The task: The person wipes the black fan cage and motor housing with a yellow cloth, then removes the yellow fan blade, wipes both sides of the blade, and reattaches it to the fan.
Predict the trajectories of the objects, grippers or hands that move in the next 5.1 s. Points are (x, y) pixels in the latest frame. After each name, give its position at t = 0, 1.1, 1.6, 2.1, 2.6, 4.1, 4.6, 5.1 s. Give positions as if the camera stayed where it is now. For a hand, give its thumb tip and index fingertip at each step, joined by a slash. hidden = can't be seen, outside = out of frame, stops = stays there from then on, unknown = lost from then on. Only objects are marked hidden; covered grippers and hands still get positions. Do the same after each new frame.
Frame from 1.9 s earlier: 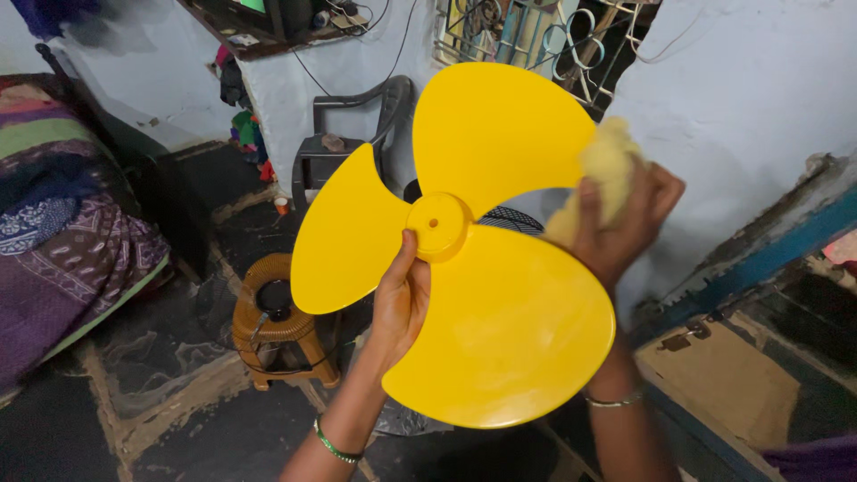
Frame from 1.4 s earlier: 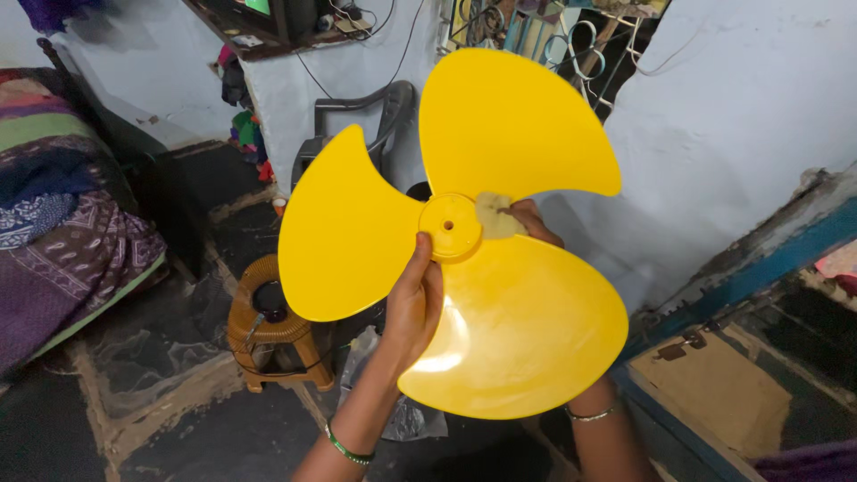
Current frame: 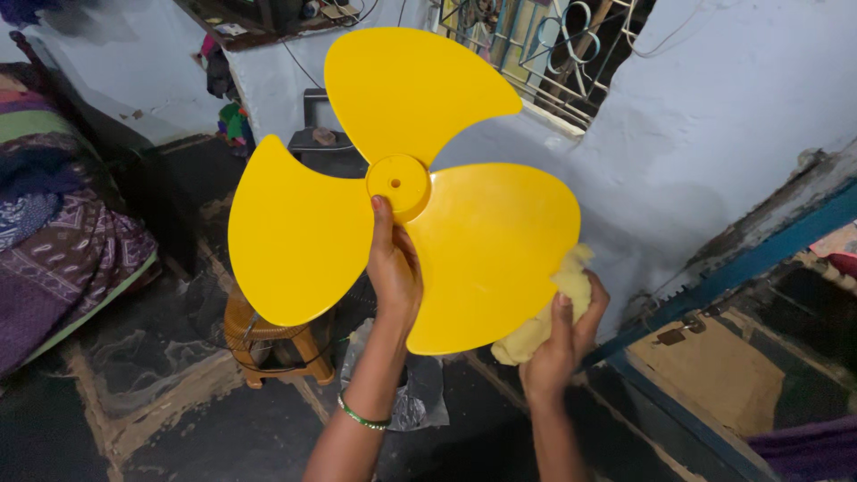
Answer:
yellow three-blade fan propeller: (398, 185) (466, 240) (416, 212) (433, 215) (430, 214) (406, 187) (409, 195) (445, 197)
yellow cloth: (552, 311) (627, 168) (581, 199) (493, 189) (502, 225) (456, 200) (505, 248) (438, 228)
left hand: (375, 202)/(392, 209) (424, 247)/(453, 236) (392, 226)/(412, 210) (406, 225)/(437, 207) (393, 219)/(413, 199) (385, 208)/(408, 190) (384, 213)/(406, 196) (403, 233)/(431, 222)
right hand: (566, 297)/(578, 271) (606, 172)/(604, 129) (578, 193)/(589, 160) (509, 211)/(511, 179) (527, 233)/(499, 213) (450, 235)/(446, 194) (514, 271)/(497, 238) (451, 258)/(438, 222)

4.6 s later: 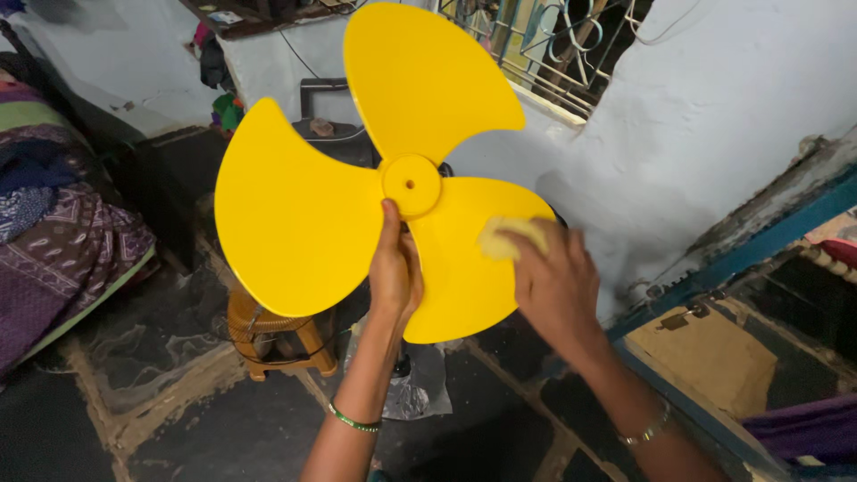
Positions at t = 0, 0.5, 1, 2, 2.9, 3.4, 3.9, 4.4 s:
yellow three-blade fan propeller: (410, 186) (445, 188) (449, 189) (439, 202) (447, 224) (437, 217) (439, 219) (444, 228)
yellow cloth: (509, 238) (441, 220) (449, 222) (445, 239) (485, 176) (491, 235) (483, 234) (473, 246)
left hand: (385, 205)/(407, 187) (404, 225)/(432, 213) (398, 227)/(437, 221) (417, 248)/(425, 229) (378, 247)/(425, 221) (383, 246)/(426, 227) (396, 254)/(435, 236) (406, 261)/(436, 242)
right hand: (518, 261)/(501, 229) (455, 249)/(441, 214) (464, 248)/(450, 218) (451, 272)/(436, 239) (491, 213)/(477, 174) (491, 266)/(486, 226) (473, 266)/(473, 226) (468, 265)/(472, 234)

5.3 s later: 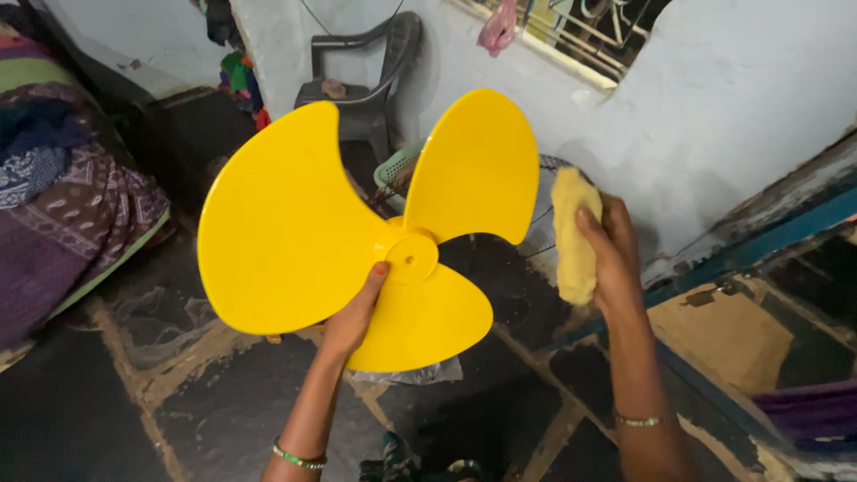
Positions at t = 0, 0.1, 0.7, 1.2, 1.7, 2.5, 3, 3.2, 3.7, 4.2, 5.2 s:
yellow three-blade fan propeller: (410, 256) (413, 263) (406, 270) (399, 280) (377, 318) (383, 312) (393, 308) (394, 303) (401, 304) (217, 306) (439, 303)
yellow cloth: (573, 234) (561, 231) (555, 297) (494, 442) (539, 332) (395, 315) (412, 304) (405, 328) (419, 317) (495, 328) (550, 350)
left hand: (381, 268)/(389, 267) (383, 272)/(387, 272) (365, 257)/(364, 248) (340, 285)/(390, 271) (350, 309)/(377, 303) (359, 293)/(390, 287) (363, 280)/(398, 276) (362, 277)/(398, 274) (350, 285)/(387, 282) (305, 333)/(337, 325) (419, 306)/(439, 301)
right hand: (579, 213)/(584, 193) (567, 216)/(582, 177) (562, 265)/(571, 254) (512, 399)/(501, 380) (541, 363)/(538, 338) (404, 321)/(394, 302) (415, 310)/(413, 289) (416, 335)/(416, 312) (427, 342)/(420, 312) (499, 309)/(495, 286) (543, 382)/(530, 344)

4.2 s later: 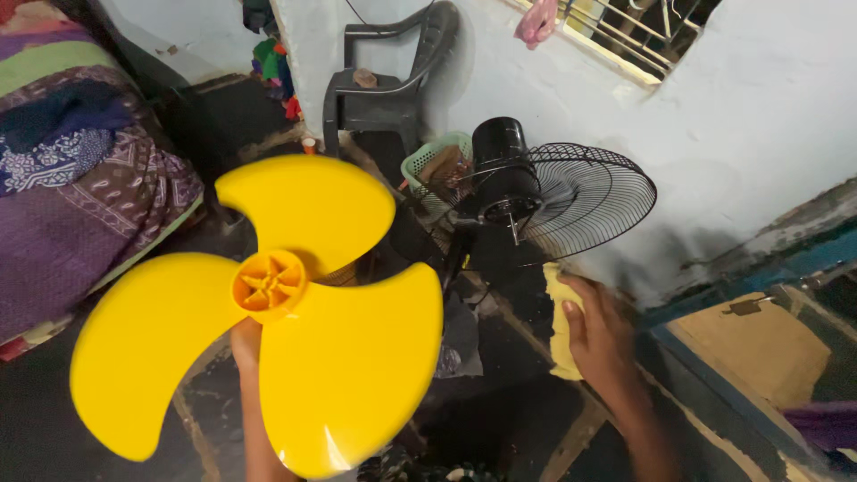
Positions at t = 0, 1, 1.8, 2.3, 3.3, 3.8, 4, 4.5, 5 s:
yellow three-blade fan propeller: (269, 284) (487, 293) (482, 282) (477, 279) (478, 259) (483, 273) (478, 286) (475, 318) (471, 320)
yellow cloth: (561, 321) (609, 347) (613, 292) (601, 278) (581, 269) (603, 269) (609, 295) (594, 378) (587, 372)
left hand: (352, 315)/(383, 309) (462, 295)/(482, 291) (456, 293)/(474, 279) (447, 289)/(460, 279) (476, 273)/(462, 276) (482, 287)/(469, 279) (477, 304)/(467, 291) (467, 338)/(472, 327) (462, 336)/(467, 327)
right hand: (566, 303)/(563, 278) (600, 380)/(588, 340) (606, 309)/(597, 291) (592, 285)/(595, 270) (577, 252)/(587, 247) (594, 280)/(595, 268) (602, 313)/(598, 305) (579, 382)/(599, 358) (582, 383)/(584, 359)

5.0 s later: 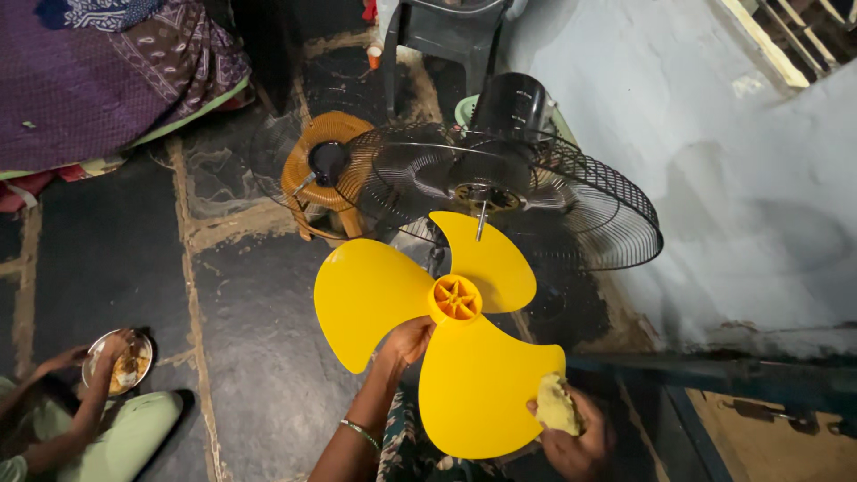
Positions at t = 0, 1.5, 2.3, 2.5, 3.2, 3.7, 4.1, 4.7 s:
yellow three-blade fan propeller: (455, 300) (549, 348) (533, 348) (532, 348) (528, 336) (530, 327) (535, 334) (507, 316)
yellow cloth: (556, 404) (667, 407) (665, 380) (656, 379) (649, 372) (659, 361) (667, 359) (594, 396)
left hand: (441, 312)/(451, 304) (501, 351)/(535, 309) (482, 345)/(516, 307) (494, 347)/(509, 314) (484, 315)/(515, 298) (484, 311)/(511, 288) (491, 334)/(514, 299) (492, 334)/(504, 306)
right hand: (545, 413)/(559, 388) (641, 419)/(649, 421) (623, 402)/(637, 405) (620, 401)/(630, 403) (612, 396)/(623, 398) (615, 389)/(638, 384) (623, 378)/(645, 372) (603, 354)/(607, 344)

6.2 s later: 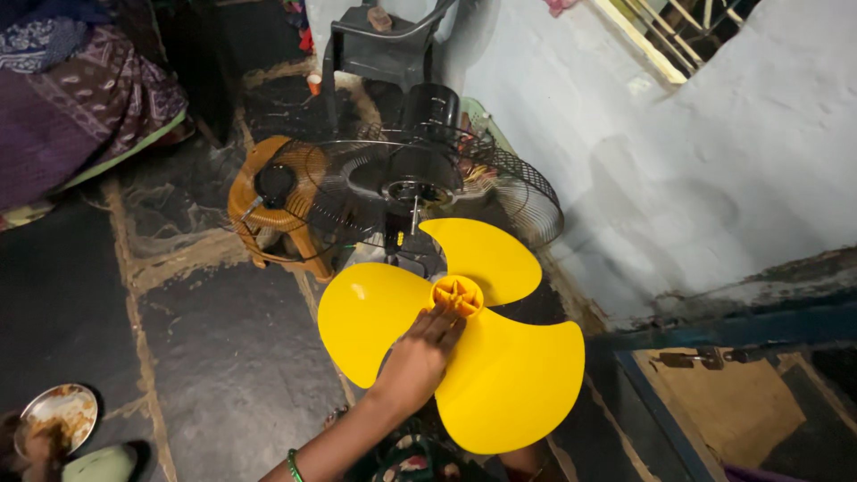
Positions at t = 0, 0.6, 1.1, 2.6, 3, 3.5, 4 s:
yellow three-blade fan propeller: (458, 297) (446, 297) (440, 290) (436, 258) (436, 255) (431, 252) (428, 251)
yellow cloth: hidden hidden hidden (395, 332) (396, 324) (401, 306) (404, 301)
left hand: (439, 351)/(458, 319) (418, 332)/(438, 290) (414, 318)/(426, 282) (413, 253)/(427, 244) (415, 249)/(430, 241) (411, 249)/(425, 239) (423, 244)/(432, 237)
right hand: (503, 359)/(492, 347) (483, 353)/(471, 341) (455, 353)/(444, 342) (437, 285)/(422, 273) (431, 280)/(418, 271) (423, 271)/(417, 259) (429, 266)/(422, 260)

